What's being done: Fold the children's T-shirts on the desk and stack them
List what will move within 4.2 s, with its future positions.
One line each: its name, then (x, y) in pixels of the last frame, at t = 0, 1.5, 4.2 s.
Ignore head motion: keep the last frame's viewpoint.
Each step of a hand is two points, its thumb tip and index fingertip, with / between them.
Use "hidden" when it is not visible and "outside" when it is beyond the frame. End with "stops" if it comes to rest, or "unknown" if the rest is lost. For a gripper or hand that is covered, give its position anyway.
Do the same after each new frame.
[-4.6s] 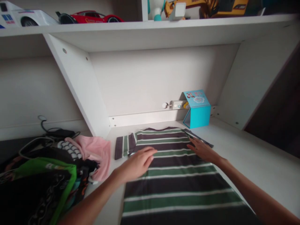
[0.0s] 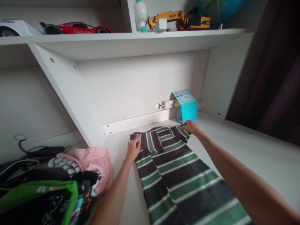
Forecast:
green and dark striped T-shirt: (176, 175) (169, 184) (185, 184)
left hand: (140, 141)/(142, 136) (142, 144)/(139, 140) (169, 198)/(182, 197)
right hand: (181, 124)/(183, 125) (207, 197)/(192, 187) (237, 189)/(219, 180)

